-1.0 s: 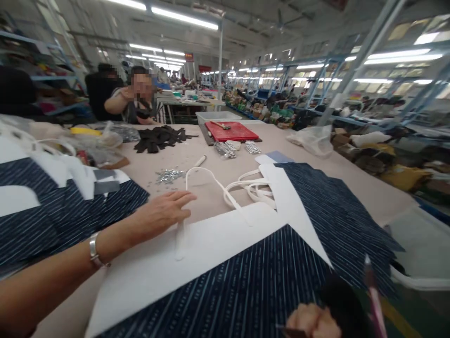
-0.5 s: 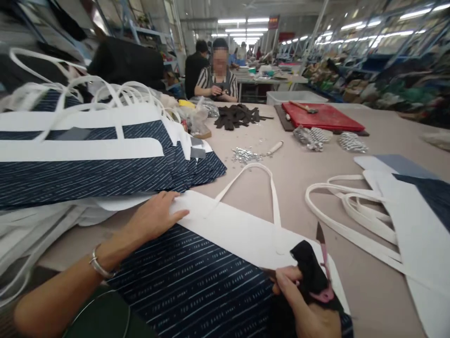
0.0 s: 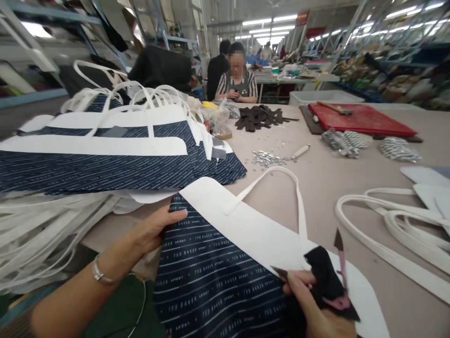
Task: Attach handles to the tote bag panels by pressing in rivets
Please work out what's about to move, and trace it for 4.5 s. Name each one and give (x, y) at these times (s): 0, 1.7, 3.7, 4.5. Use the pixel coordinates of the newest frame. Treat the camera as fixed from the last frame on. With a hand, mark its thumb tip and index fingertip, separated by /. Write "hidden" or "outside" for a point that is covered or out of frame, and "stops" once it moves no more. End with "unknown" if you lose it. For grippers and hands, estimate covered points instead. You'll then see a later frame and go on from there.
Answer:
navy and white tote bag panel with handle: (243, 266) (234, 280) (232, 294) (231, 298)
pink snips bunched with black cloth: (328, 280) (313, 303) (279, 309) (285, 315)
left hand: (195, 217)/(199, 213) (218, 276)/(226, 271) (207, 291)/(215, 275) (206, 293)/(216, 279)
right hand: (293, 277)/(290, 287) (274, 294)/(274, 307) (252, 301)/(248, 308) (253, 311)/(248, 313)

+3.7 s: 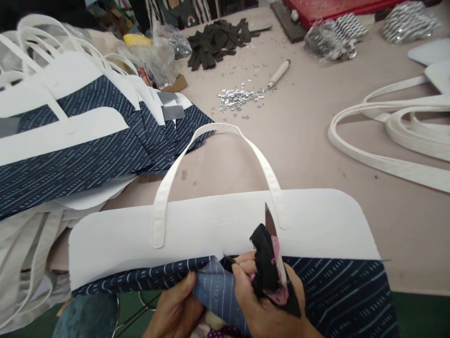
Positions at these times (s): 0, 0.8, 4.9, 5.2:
navy and white tote bag panel with handle: (221, 263) (223, 266) (48, 152) (48, 152)
navy and white tote bag panel with handle: (440, 80) hidden (279, 204) (249, 224)
pink snips bunched with black cloth: (269, 266) (278, 267) hidden (416, 204)
left hand: (197, 267)/(206, 246) (196, 269)/(208, 249) (218, 132)/(236, 139) (181, 166)/(195, 161)
right hand: (240, 268)/(235, 279) (244, 274)/(238, 280) outside (341, 208)/(338, 229)

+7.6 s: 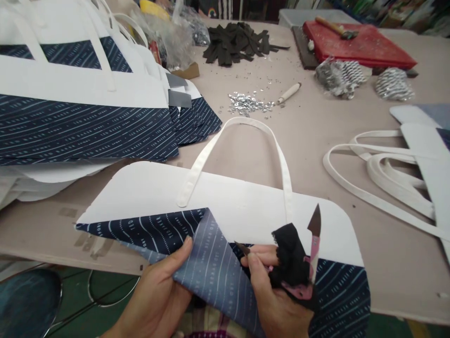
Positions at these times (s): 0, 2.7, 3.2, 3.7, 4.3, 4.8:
navy and white tote bag panel with handle: (229, 249) hidden hidden (62, 109) stops
navy and white tote bag panel with handle: (437, 169) (437, 169) outside (275, 285) (258, 271) (262, 269)
pink snips bunched with black cloth: (295, 261) hidden hidden outside (346, 258) (340, 264)
left hand: (199, 239)/(204, 230) (419, 246)/(431, 231) outside (245, 113)/(258, 113) (138, 232)/(147, 213) (195, 251)/(199, 230)

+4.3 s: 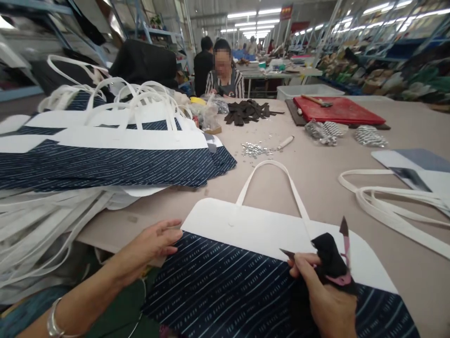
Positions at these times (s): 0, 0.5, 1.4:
navy and white tote bag panel with handle: (264, 263) (266, 260) (269, 250)
left hand: (185, 228)/(185, 221) (220, 243)/(220, 237) (245, 243)/(255, 246)

